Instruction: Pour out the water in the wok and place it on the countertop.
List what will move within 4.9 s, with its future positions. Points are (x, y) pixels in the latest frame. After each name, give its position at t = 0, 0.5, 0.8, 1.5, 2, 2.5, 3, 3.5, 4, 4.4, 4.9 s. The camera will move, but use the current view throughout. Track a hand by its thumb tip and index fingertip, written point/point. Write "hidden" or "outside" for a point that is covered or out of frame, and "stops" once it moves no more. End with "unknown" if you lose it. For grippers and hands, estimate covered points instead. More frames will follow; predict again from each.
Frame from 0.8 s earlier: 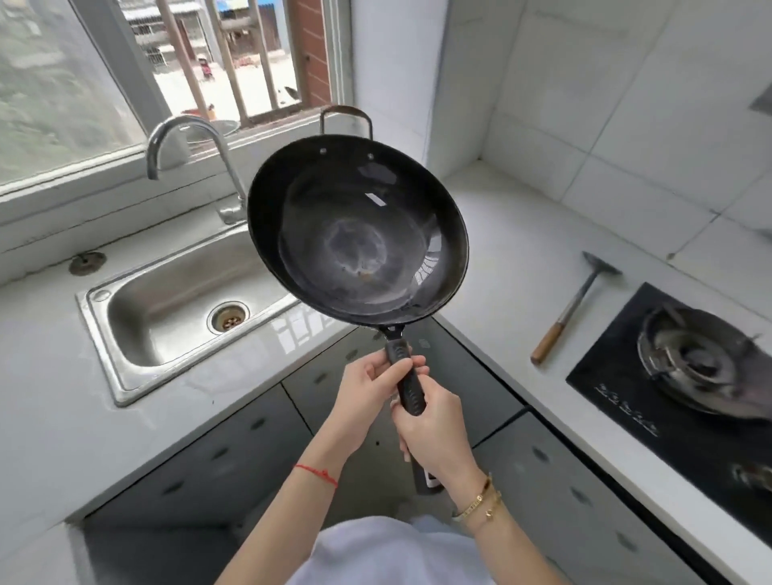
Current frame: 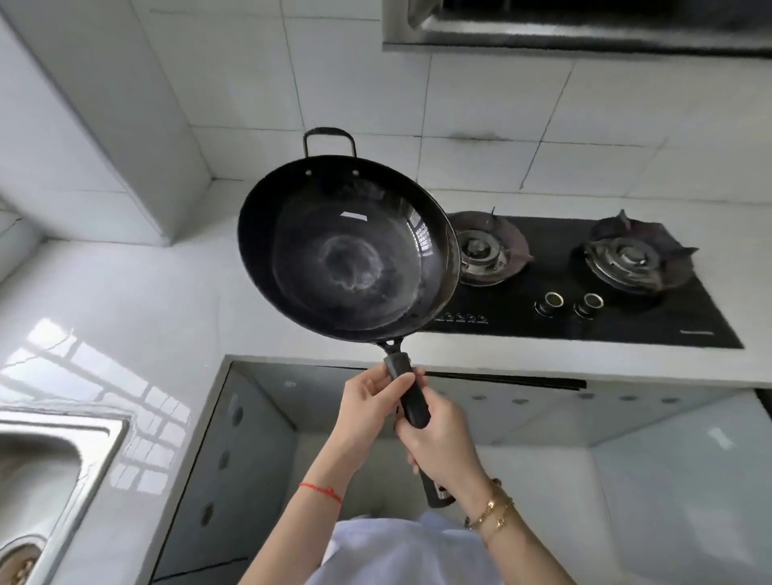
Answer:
black wok: (350, 251) (495, 293) (653, 368) outside outside outside outside outside outside outside outside
left hand: (409, 376)/(419, 370) (490, 453)/(500, 449) (610, 546)/(619, 539) outside outside outside outside outside outside outside outside
right hand: (401, 416)/(398, 407) (461, 483)/(465, 474) (568, 568)/(573, 568) outside outside outside outside outside outside outside outside

